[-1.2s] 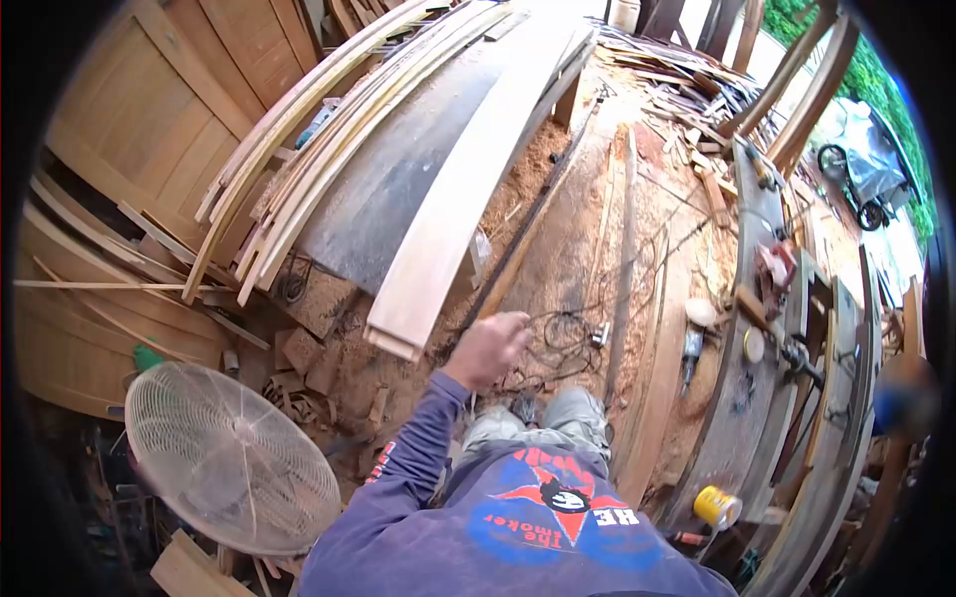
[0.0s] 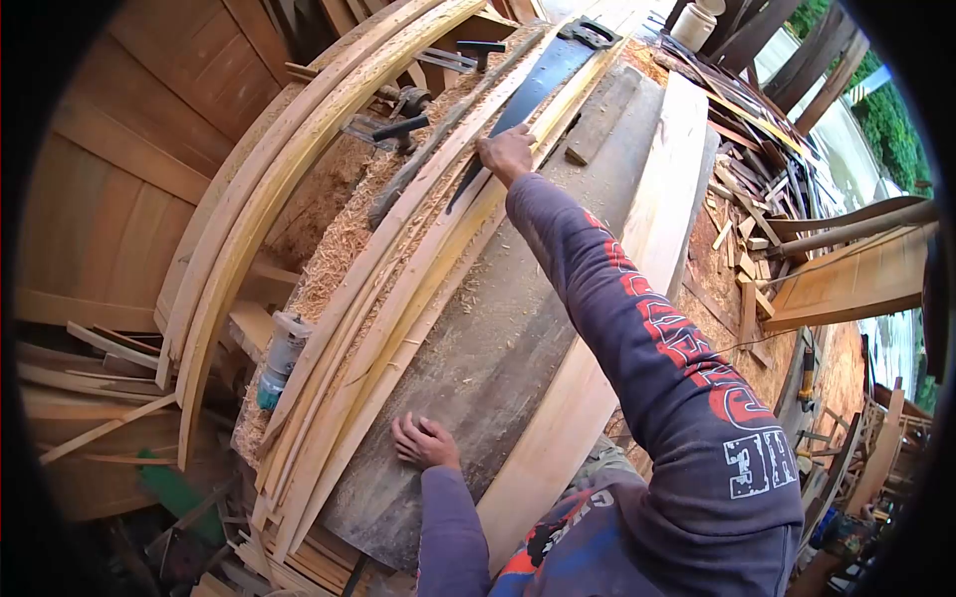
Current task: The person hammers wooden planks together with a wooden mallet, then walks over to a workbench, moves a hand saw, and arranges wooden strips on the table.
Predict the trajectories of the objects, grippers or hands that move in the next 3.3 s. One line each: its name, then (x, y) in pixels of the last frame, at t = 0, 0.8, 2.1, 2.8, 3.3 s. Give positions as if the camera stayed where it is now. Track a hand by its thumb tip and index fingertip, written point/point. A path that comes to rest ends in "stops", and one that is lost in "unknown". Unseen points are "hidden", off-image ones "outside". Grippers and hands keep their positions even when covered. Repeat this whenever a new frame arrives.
hand saw with dark handle: (541, 87) (569, 171) (545, 283) stops
bundle of curved wooden strips: (411, 269) (411, 269) (427, 232) (440, 229) (427, 275)
left hand: (422, 420)/(409, 414) (425, 428)/(410, 423) (391, 285)/(332, 273) (428, 307)/(358, 282) (438, 323)/(384, 302)
right hand: (479, 140)/(532, 131) (579, 238)/(571, 241) (471, 179)/(432, 140) (512, 186)/(468, 151) (518, 180)/(482, 168)

